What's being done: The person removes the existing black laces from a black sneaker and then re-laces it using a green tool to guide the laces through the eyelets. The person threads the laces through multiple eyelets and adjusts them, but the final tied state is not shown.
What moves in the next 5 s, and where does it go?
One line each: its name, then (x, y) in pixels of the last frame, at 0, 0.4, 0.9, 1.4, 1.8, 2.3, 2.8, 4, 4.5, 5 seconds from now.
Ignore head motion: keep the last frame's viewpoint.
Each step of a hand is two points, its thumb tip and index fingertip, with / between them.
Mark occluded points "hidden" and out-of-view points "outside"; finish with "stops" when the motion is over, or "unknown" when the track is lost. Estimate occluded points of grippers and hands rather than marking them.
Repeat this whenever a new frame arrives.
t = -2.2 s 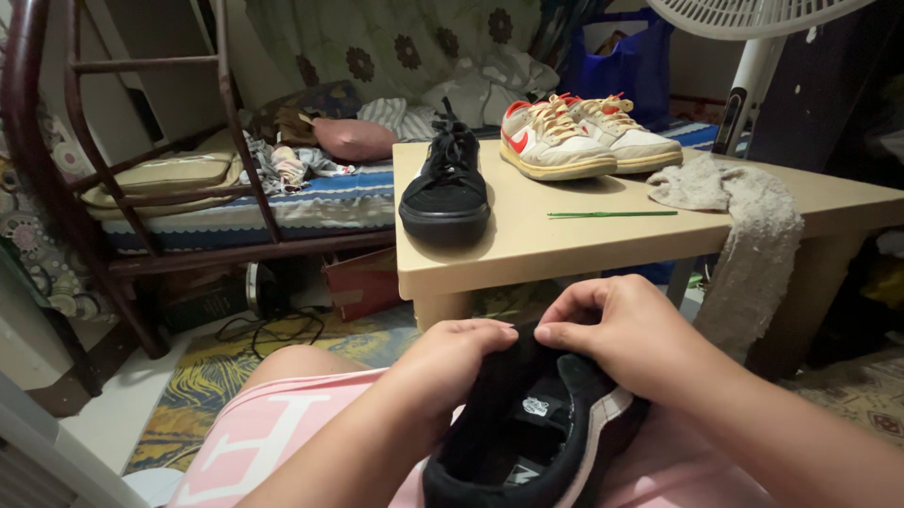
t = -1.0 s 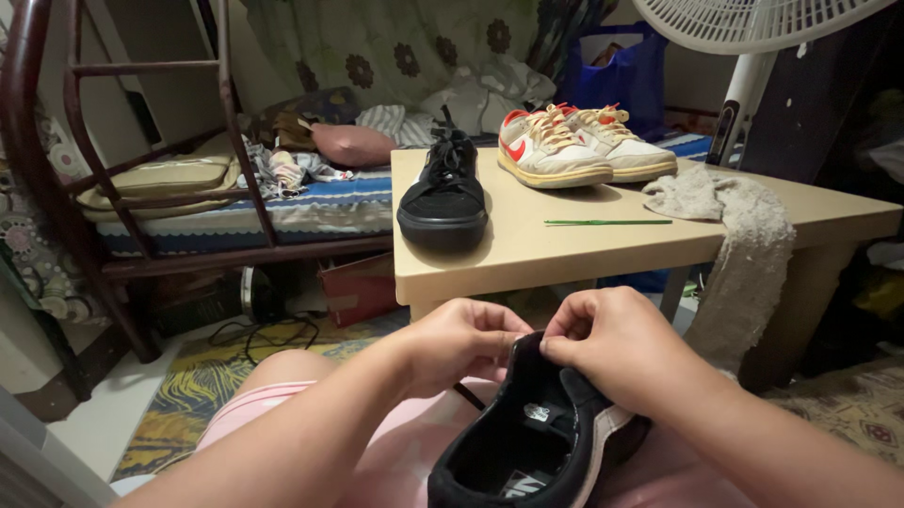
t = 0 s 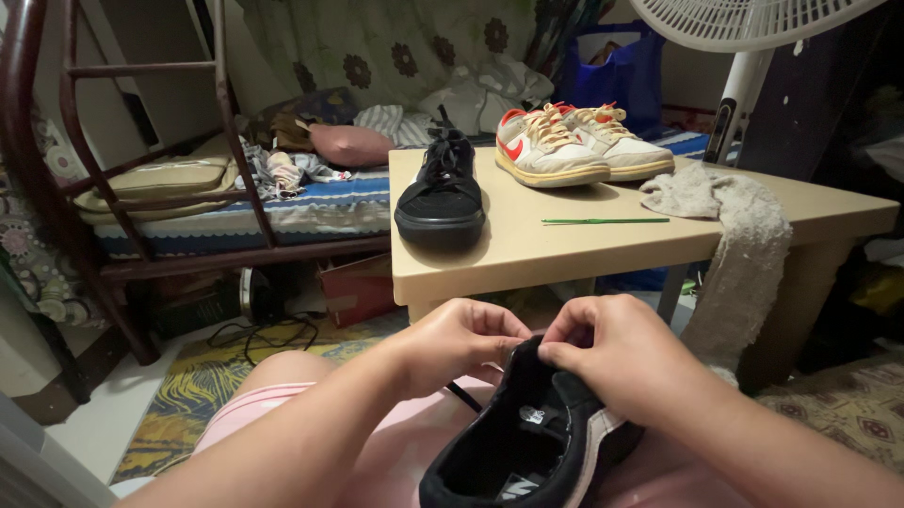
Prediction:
black sneaker with white side stripe: (531, 428) (530, 426) (528, 428) (527, 428) (525, 429) (531, 426) (589, 383) (580, 343) stops
left hand: (525, 344)/(529, 350) (532, 348)/(529, 352) (523, 346)/(526, 351) (521, 349)/(527, 353) (526, 355)/(529, 348) (527, 338)/(527, 343) (546, 270)/(546, 284) (537, 251)/(529, 236) (550, 266)/(544, 264) (545, 260)/(540, 260)
right hand: (539, 354)/(554, 353) (539, 353)/(552, 347) (537, 358)/(553, 356) (536, 356)/(555, 353) (534, 355)/(553, 353) (537, 343)/(553, 333) (564, 288)/(579, 276) (548, 263)/(554, 255) (559, 255)/(553, 268) (561, 265)/(561, 267)

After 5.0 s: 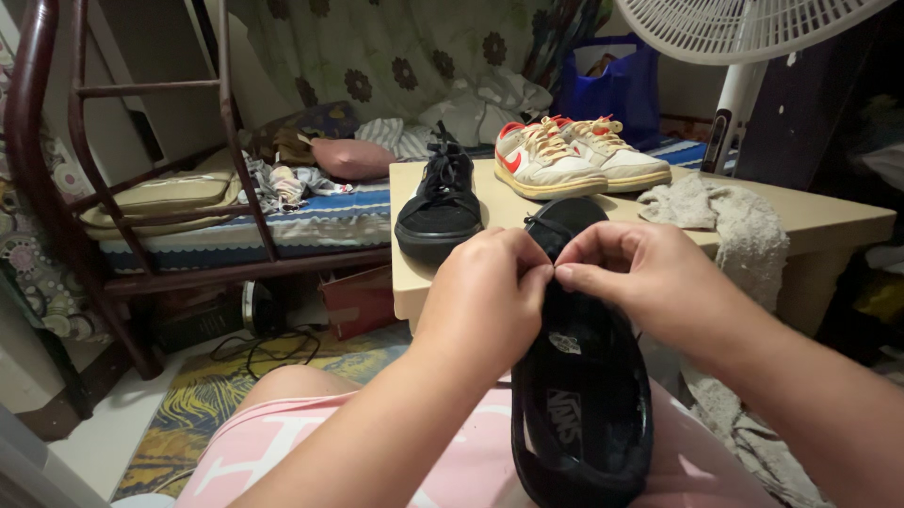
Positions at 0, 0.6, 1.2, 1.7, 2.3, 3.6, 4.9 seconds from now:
left hand: (545, 271)/(540, 271) (548, 269)/(531, 272) (549, 262)/(536, 268) (560, 275)/(562, 271) (558, 283)/(550, 277) (513, 281)/(526, 287) (529, 276)/(523, 290)
right hand: (561, 276)/(561, 278) (569, 279)/(565, 255) (570, 282)/(572, 264) (577, 272)/(568, 273) (573, 290)/(576, 279) (557, 281)/(561, 278) (553, 286)/(558, 270)

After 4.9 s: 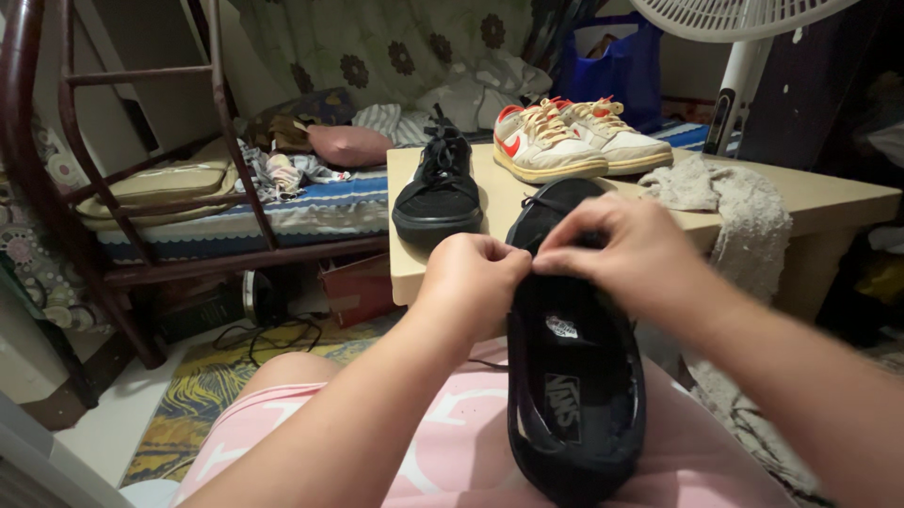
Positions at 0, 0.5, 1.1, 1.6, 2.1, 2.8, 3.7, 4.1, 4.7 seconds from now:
thin green hook tool: hidden hidden (597, 217) (578, 268) (575, 263) (569, 271) (587, 263) stops
left hand: (527, 259)/(521, 274) (516, 258)/(512, 272) (515, 255)/(516, 272) (518, 257)/(520, 273) (521, 253)/(515, 258) (525, 255)/(521, 259) (525, 245)/(521, 256) (527, 255)/(521, 255) (519, 245)/(528, 248)
right hand: (551, 269)/(557, 253) (621, 214)/(620, 210) (663, 240)/(617, 219) (617, 285)/(582, 264) (633, 278)/(568, 253) (633, 302)/(594, 277) (620, 279)/(585, 261) (626, 285)/(600, 270) (618, 280)/(592, 266)

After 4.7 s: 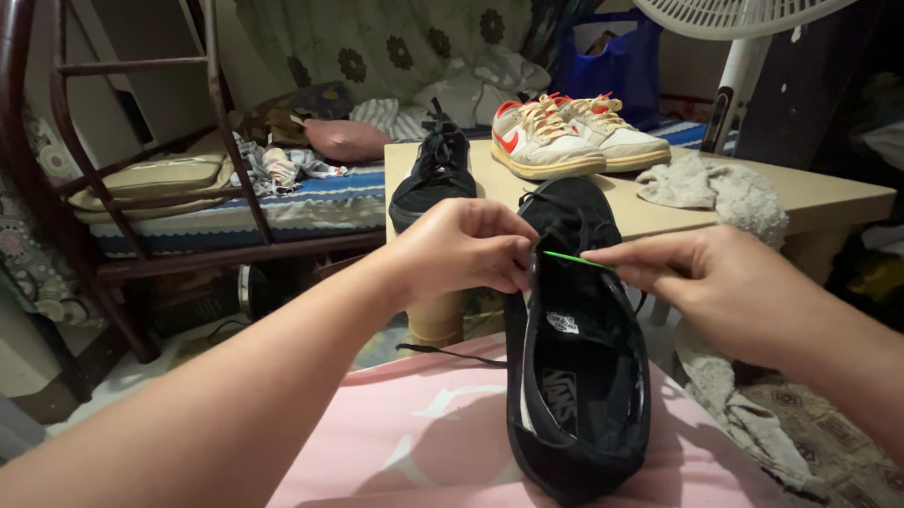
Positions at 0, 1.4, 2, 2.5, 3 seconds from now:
thin green hook tool: (590, 262) (602, 267) (620, 249) (627, 236) (636, 213)
left hand: (521, 243)/(530, 245) (522, 247)/(533, 235) (542, 269)/(539, 259) (551, 262)/(546, 253) (517, 263)/(528, 268)
right hand: (619, 278)/(593, 264) (635, 283)/(614, 275) (647, 264)/(620, 252) (662, 255)/(643, 255) (653, 243)/(637, 245)

